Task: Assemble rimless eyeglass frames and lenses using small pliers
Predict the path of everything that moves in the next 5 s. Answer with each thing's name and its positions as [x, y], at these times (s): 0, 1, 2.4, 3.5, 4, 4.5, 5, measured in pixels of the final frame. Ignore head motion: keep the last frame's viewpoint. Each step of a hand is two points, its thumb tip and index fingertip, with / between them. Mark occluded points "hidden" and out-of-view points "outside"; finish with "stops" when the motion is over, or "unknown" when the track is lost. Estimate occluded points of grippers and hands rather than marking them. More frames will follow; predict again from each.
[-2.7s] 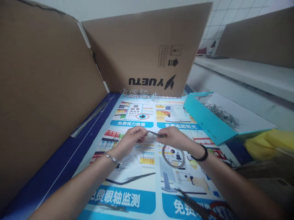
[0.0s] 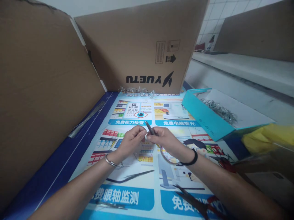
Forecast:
left hand: [146, 131]/[146, 136] [146, 133]/[145, 136] [140, 127]/[139, 130] [141, 126]/[139, 131] [139, 126]/[138, 131] [137, 125]/[136, 129] [139, 128]/[139, 130]
right hand: [147, 137]/[150, 138] [148, 138]/[150, 140] [148, 137]/[150, 138] [150, 134]/[152, 138] [148, 137]/[151, 141] [153, 135]/[155, 136] [157, 136]/[157, 138]

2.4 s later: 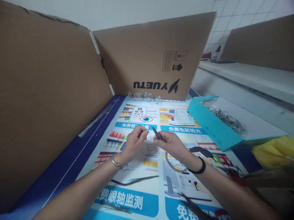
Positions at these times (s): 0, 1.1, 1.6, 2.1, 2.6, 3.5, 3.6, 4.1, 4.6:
small dark needle-nose pliers: [158, 135] [160, 135] [158, 139] [161, 137] [160, 140] stops
right hand: [155, 141]/[156, 143] [157, 139]/[158, 142] [154, 142]/[157, 146] [159, 140]/[161, 141] [163, 141]/[163, 143] [158, 141]/[162, 146] stops

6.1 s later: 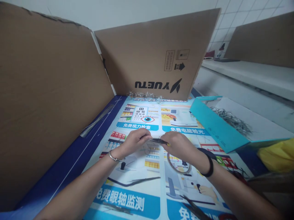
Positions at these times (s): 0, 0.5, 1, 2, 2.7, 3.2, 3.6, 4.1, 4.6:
small dark needle-nose pliers: [161, 141] [161, 142] [161, 141] [160, 146] [166, 142] [163, 144] [163, 147] [162, 147] [160, 147]
thin rimless eyeglass frame with lenses: [149, 147] [149, 146] [149, 145] [147, 148] [149, 147] [147, 151] [148, 152] [145, 152] [144, 152]
left hand: [151, 137]/[150, 139] [152, 137]/[151, 139] [151, 136]/[149, 138] [150, 140]/[149, 141] [149, 139]/[149, 141] [145, 142]/[145, 145] [147, 144]/[148, 146] [150, 141]/[150, 141] [151, 141]/[150, 141]
right hand: [165, 143]/[164, 144] [163, 144]/[164, 146] [162, 145]/[166, 147] [158, 151]/[163, 154] [165, 147]/[167, 149] [163, 149]/[164, 150] [163, 153]/[163, 154] [162, 152]/[165, 154] [160, 152]/[166, 154]

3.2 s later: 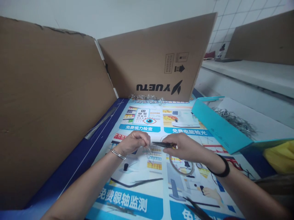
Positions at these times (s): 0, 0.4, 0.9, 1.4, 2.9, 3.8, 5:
small dark needle-nose pliers: [164, 145] [164, 148] [163, 148] [162, 148] [159, 153] [162, 143] [162, 142]
thin rimless eyeglass frame with lenses: [148, 152] [149, 152] [147, 153] [146, 153] [144, 158] [151, 146] [150, 145]
left hand: [146, 143]/[147, 145] [148, 145]/[149, 146] [152, 142]/[151, 142] [153, 142]/[151, 142] [148, 145]/[147, 146] [152, 138]/[150, 138] [153, 136]/[152, 137]
right hand: [164, 149]/[165, 151] [164, 154]/[165, 154] [163, 153]/[167, 155] [162, 152]/[167, 155] [158, 158]/[164, 161] [163, 147]/[167, 150] [163, 146]/[165, 148]

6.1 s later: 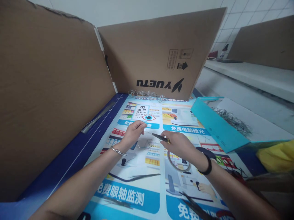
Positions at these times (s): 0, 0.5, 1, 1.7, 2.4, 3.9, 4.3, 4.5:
small dark needle-nose pliers: [162, 138] [164, 136] [161, 135] [161, 136] [162, 137] [160, 139] [161, 132] [161, 133]
thin rimless eyeglass frame with lenses: [146, 139] [146, 139] [146, 138] [146, 139] [145, 137] [142, 131] [148, 134] [149, 137]
left hand: [145, 124]/[145, 130] [141, 123]/[141, 128] [146, 124]/[144, 128] [147, 127]/[149, 131] [144, 123]/[146, 126] [140, 121]/[141, 124] [145, 125]/[145, 130] [150, 130]/[149, 135]
right hand: [163, 141]/[163, 140] [164, 139]/[164, 138] [157, 139]/[159, 136] [160, 140]/[161, 140] [161, 140]/[162, 141] [168, 140]/[168, 143] [169, 134]/[169, 137] [168, 135]/[169, 137]

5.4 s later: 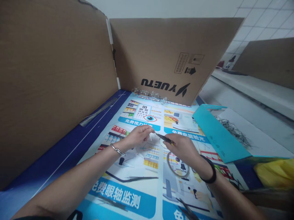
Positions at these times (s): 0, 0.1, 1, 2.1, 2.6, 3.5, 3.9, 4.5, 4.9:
small dark needle-nose pliers: [166, 139] [166, 139] [164, 140] [162, 143] [161, 143] [162, 144] [161, 145] [159, 144] [160, 144]
thin rimless eyeglass frame with lenses: [152, 138] [152, 138] [150, 139] [154, 141] [155, 140] [152, 142] [149, 146] [151, 144] [152, 144]
left hand: [154, 129]/[154, 136] [153, 128]/[154, 134] [153, 128]/[153, 134] [155, 132]/[152, 138] stops
right hand: [166, 141]/[166, 143] [166, 141]/[165, 142] [162, 143]/[162, 146] [164, 145]/[164, 148] [163, 145]/[163, 147] [162, 146]/[164, 151] [161, 149]/[163, 153] [163, 147]/[164, 149] [164, 147]/[164, 148]

